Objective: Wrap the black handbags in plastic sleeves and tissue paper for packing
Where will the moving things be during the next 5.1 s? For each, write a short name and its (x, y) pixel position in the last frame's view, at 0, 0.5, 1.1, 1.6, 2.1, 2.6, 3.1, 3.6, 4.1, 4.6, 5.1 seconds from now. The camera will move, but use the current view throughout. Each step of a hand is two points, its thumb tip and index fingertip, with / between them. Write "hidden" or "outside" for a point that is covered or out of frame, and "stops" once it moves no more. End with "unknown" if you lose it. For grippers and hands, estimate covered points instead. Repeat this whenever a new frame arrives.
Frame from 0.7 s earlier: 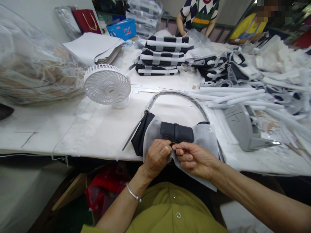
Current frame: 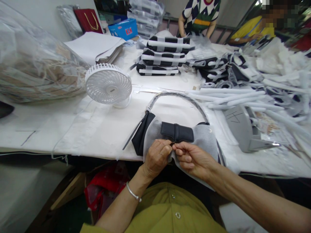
left hand: (170, 148)/(173, 151) (169, 145)/(170, 148) (170, 148)/(173, 152) (170, 148)/(174, 151) (170, 148)/(173, 151) (169, 145)/(169, 146) (170, 144)/(169, 144) (168, 145)/(170, 148) stops
right hand: (175, 147)/(176, 147) (176, 147)/(177, 148) (176, 147)/(176, 146) (178, 148)/(178, 145) (176, 146)/(179, 147) (174, 149)/(178, 152) (176, 141)/(178, 142) (178, 140)/(178, 142) stops

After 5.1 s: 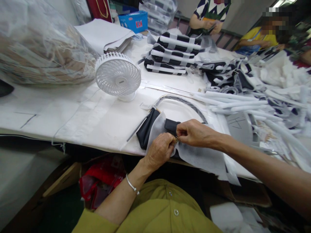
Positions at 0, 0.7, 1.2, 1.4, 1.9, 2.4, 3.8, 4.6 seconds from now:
left hand: (171, 143)/(174, 146) (174, 142)/(175, 139) (176, 141)/(174, 138) (176, 140)/(174, 137) (176, 141)/(175, 137) (176, 141)/(181, 138) (175, 140)/(176, 140) (170, 140)/(171, 140)
right hand: (183, 137)/(182, 140) (185, 140)/(184, 143) (185, 138)/(184, 142) (185, 139)/(183, 143) (183, 137)/(181, 139) (186, 141)/(185, 141) (181, 135)/(182, 139) (171, 138)/(170, 139)

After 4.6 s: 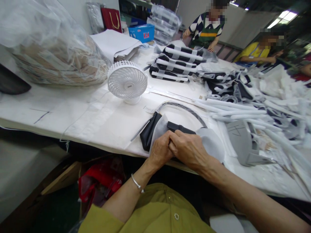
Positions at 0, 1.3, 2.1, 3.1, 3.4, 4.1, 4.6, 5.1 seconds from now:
left hand: (172, 143)/(174, 142) (170, 134)/(171, 138) (172, 134)/(172, 137) (177, 139)/(171, 138) (177, 138)/(170, 137) (178, 135)/(169, 134) (176, 136)/(173, 137) (174, 137)/(170, 138)
right hand: (173, 140)/(173, 142) (180, 138)/(178, 133) (186, 130)/(184, 130) (182, 135)/(181, 140) (184, 134)/(182, 137) (196, 163)/(195, 165) (181, 134)/(171, 130) (176, 136)/(171, 131)

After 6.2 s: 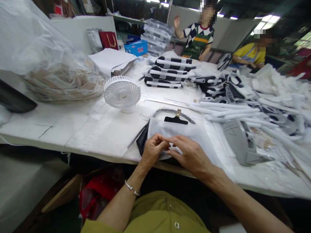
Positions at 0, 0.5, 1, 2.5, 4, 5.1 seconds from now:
left hand: (170, 142)/(166, 145) (167, 138)/(165, 138) (175, 150)/(176, 147) (170, 163)/(177, 153) (176, 139)/(178, 138) (168, 131)/(170, 133)
right hand: (171, 148)/(166, 140) (185, 156)/(182, 160) (195, 222)/(176, 210) (179, 113)/(181, 108) (190, 136)/(189, 129) (175, 133)/(170, 129)

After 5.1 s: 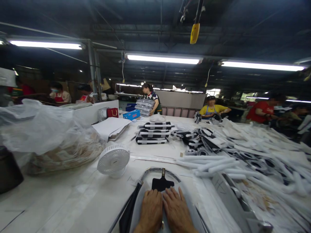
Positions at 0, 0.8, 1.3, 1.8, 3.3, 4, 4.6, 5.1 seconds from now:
black handbag with gold clasp: (162, 214) (162, 213) (162, 212) (164, 211) (166, 228) (165, 231) (164, 229) (162, 228)
white translucent wrapping sheet: (164, 210) (165, 211) (165, 211) (164, 210) (168, 213) (166, 219) stops
left hand: (158, 199)/(161, 202) (159, 194)/(159, 198) (158, 193)/(159, 195) (157, 190)/(155, 193) (172, 215)/(169, 209) (160, 203)/(160, 207) outside outside
right hand: (165, 200)/(161, 195) (170, 193)/(170, 200) (168, 189)/(173, 201) (178, 195)/(173, 192) unknown

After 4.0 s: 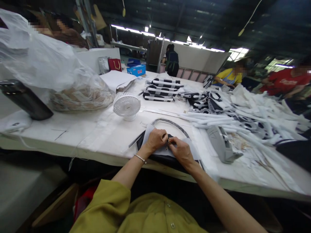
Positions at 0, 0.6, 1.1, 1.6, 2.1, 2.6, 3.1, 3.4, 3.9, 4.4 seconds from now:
left hand: (166, 136)/(165, 139) (166, 160)/(169, 154) (164, 159)/(166, 156) (161, 155)/(165, 155) (164, 152)/(165, 150) (164, 143)/(164, 141) (159, 134)/(160, 132) (156, 130)/(159, 132) (169, 142)/(167, 141) (166, 138)/(166, 137)
right hand: (171, 143)/(169, 142) (170, 151)/(167, 150) (166, 151)/(166, 150) (168, 151)/(167, 149) (176, 138)/(172, 137) (177, 134)/(174, 131) (175, 143)/(175, 137) (176, 144)/(179, 143) (176, 146)/(179, 147) (169, 139)/(170, 139)

